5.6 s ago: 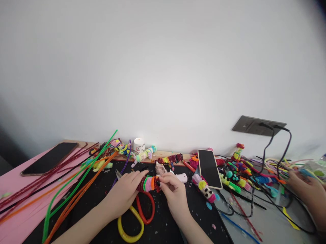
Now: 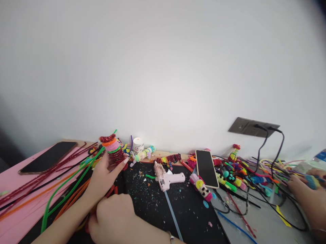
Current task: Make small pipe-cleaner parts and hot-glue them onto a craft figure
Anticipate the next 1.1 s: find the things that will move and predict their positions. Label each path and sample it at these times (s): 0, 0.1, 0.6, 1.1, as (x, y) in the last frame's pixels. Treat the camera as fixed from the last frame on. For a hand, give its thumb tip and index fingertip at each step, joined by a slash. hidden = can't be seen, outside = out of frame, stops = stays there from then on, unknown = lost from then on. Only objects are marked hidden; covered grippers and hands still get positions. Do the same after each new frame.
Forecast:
striped pipe-cleaner craft figure: (113, 150) (117, 151) (143, 169) (139, 182)
scissors with red and yellow handles: (106, 197) (101, 206) (99, 198) (99, 198)
left hand: (126, 159)/(124, 151) (128, 161)/(127, 153) (142, 185)/(136, 155) (120, 163)/(121, 150)
right hand: (93, 218)/(100, 214) (107, 206)/(110, 205) (143, 177)/(144, 180) (141, 188)/(144, 194)

